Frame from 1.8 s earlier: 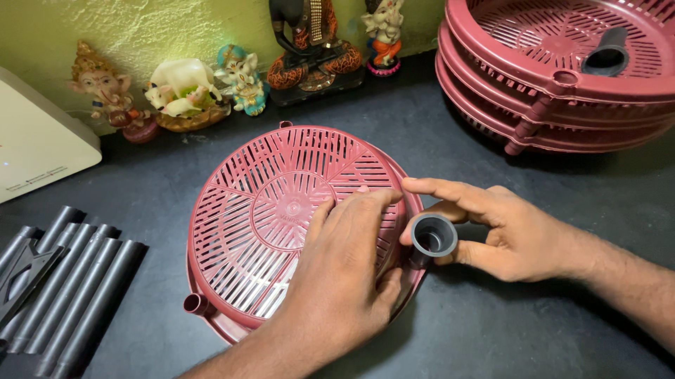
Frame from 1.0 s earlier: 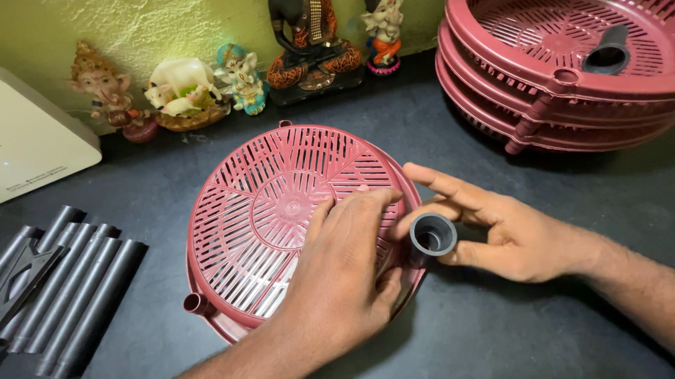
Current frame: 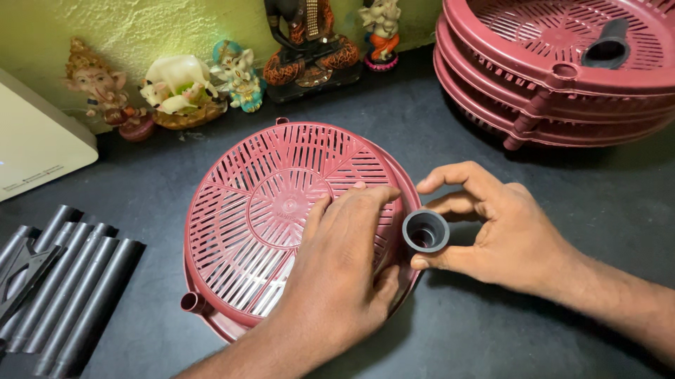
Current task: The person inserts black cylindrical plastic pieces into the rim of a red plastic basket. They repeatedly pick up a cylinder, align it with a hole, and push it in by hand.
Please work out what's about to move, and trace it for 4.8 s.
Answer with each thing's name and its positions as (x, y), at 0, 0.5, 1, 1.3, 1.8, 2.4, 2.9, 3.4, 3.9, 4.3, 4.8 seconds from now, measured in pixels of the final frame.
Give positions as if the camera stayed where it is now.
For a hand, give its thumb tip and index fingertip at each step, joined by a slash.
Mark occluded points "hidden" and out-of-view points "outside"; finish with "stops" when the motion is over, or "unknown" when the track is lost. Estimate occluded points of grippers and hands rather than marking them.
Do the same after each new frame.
red slotted plastic basket: (298, 227) (296, 228) (297, 226) (299, 226) (290, 233) (290, 241) (291, 244) (288, 241) (286, 235) stops
black flared plastic cylinder: (424, 234) (427, 235) (424, 235) (421, 234) (424, 239) hidden hidden hidden hidden hidden (418, 253)
left hand: (404, 271)/(395, 196) (400, 270)/(394, 198) (401, 269)/(392, 197) (398, 273)/(394, 199) (399, 269)/(393, 195) (399, 272)/(391, 188) (398, 278)/(391, 188) (411, 273)/(391, 186) stops
right hand: (418, 263)/(417, 188) (437, 254)/(410, 156) (429, 258)/(411, 184) (421, 261)/(430, 208) (435, 265)/(400, 235) (418, 262)/(424, 238) (421, 239)/(435, 232) (411, 273)/(421, 225) (411, 245)/(426, 222) (409, 227)/(431, 215) (425, 285)/(417, 224)

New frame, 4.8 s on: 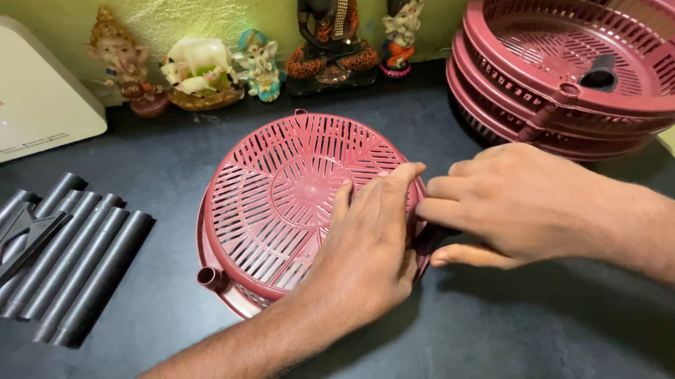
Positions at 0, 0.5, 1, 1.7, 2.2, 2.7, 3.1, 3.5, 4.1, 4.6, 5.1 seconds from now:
left hand: (408, 251)/(415, 167) (404, 250)/(412, 168) (408, 255)/(417, 172) (413, 256)/(415, 173) (409, 258)/(418, 176) (414, 260)/(418, 178) (409, 258)/(417, 178) (408, 259)/(420, 177) (409, 259)/(418, 177) (407, 258)/(420, 178) (411, 262)/(424, 180)
right hand: (436, 266)/(431, 211) (416, 231)/(441, 215) (419, 220)/(439, 209) (421, 241)/(429, 219) (432, 227)/(446, 220) (436, 255)/(436, 224) (423, 240)/(438, 218) (420, 231)/(439, 215) (432, 250)/(441, 220) (418, 236)/(436, 217) (417, 245)/(435, 215)

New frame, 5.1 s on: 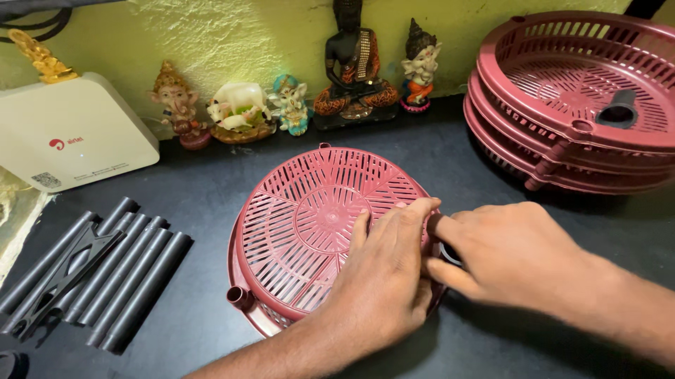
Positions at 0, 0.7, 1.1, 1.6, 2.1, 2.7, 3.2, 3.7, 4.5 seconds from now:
red slotted plastic basket: (333, 237) (331, 231) (330, 231) (329, 241) (343, 230) (351, 236) (361, 247) (364, 243) (356, 243)
black flared plastic cylinder: (447, 251) (446, 257) (428, 253) (439, 263) (424, 143) stops
left hand: (421, 280)/(432, 204) (413, 270)/(423, 196) (411, 270)/(423, 197) (413, 294)/(416, 224) (357, 288)/(328, 214) (350, 301)/(328, 231) (350, 345)/(358, 246) (266, 312)/(264, 290) (185, 254)/(188, 244)
right hand: (429, 266)/(447, 238) (461, 273)/(430, 241) (433, 263)/(431, 243) (436, 277)/(425, 245) (416, 326)/(399, 283) (428, 296)/(414, 255) (408, 289)/(394, 250) (295, 270)/(271, 224) (325, 208)/(314, 220)

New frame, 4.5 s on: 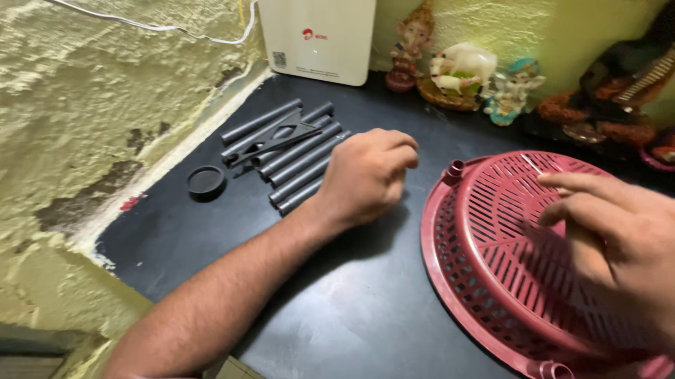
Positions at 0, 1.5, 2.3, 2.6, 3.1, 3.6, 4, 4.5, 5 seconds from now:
black flared plastic cylinder: hidden hidden outside outside outside outside outside (635, 103) (630, 118)
left hand: (399, 170)/(409, 164) outside outside outside outside outside outside (591, 128)/outside (588, 133)/outside
right hand: (576, 207)/(552, 211) outside outside outside outside outside outside outside outside

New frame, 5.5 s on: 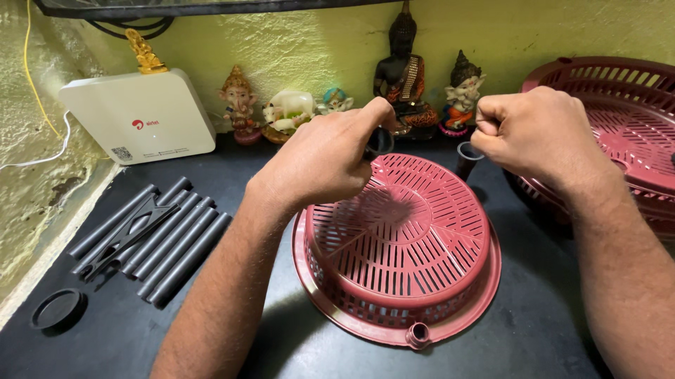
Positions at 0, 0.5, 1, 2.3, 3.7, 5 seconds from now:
red slotted plastic basket: (395, 241) (395, 241) (395, 241) (403, 240) (361, 240) (363, 232)
black flared plastic cylinder: (378, 142) (379, 160) (399, 212) (362, 172) (333, 169) (338, 172)
left hand: (358, 161)/(388, 122) (367, 179)/(376, 157) (382, 236)/(382, 206) (363, 201)/(354, 172) (330, 197)/(313, 173) (333, 202)/(318, 176)
right hand: (479, 134)/(498, 137) (457, 166)/(447, 128) (462, 167)/(454, 137) (460, 194)/(507, 193) (428, 226)/(414, 168) (426, 240)/(406, 174)

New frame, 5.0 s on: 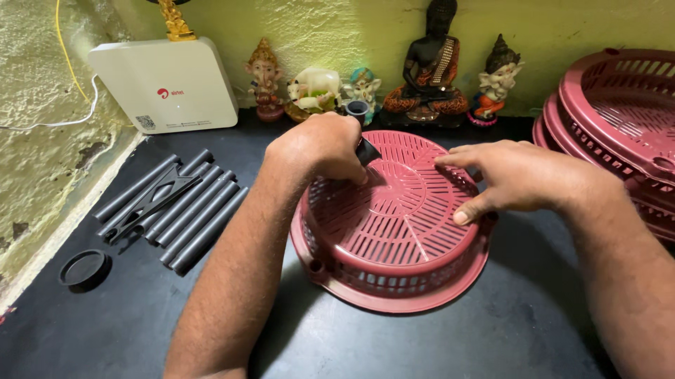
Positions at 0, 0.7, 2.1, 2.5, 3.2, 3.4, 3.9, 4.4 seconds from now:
red slotted plastic basket: (390, 214) (397, 214) (391, 194) (387, 192) (386, 187) (386, 186) (384, 187) (382, 192)
right hand: (454, 226)/(434, 157) (463, 233)/(432, 165) (467, 236)/(440, 159) (460, 220)/(435, 153) (460, 214)/(448, 149) (461, 212)/(449, 149) (458, 213)/(446, 152) (451, 209)/(439, 150)

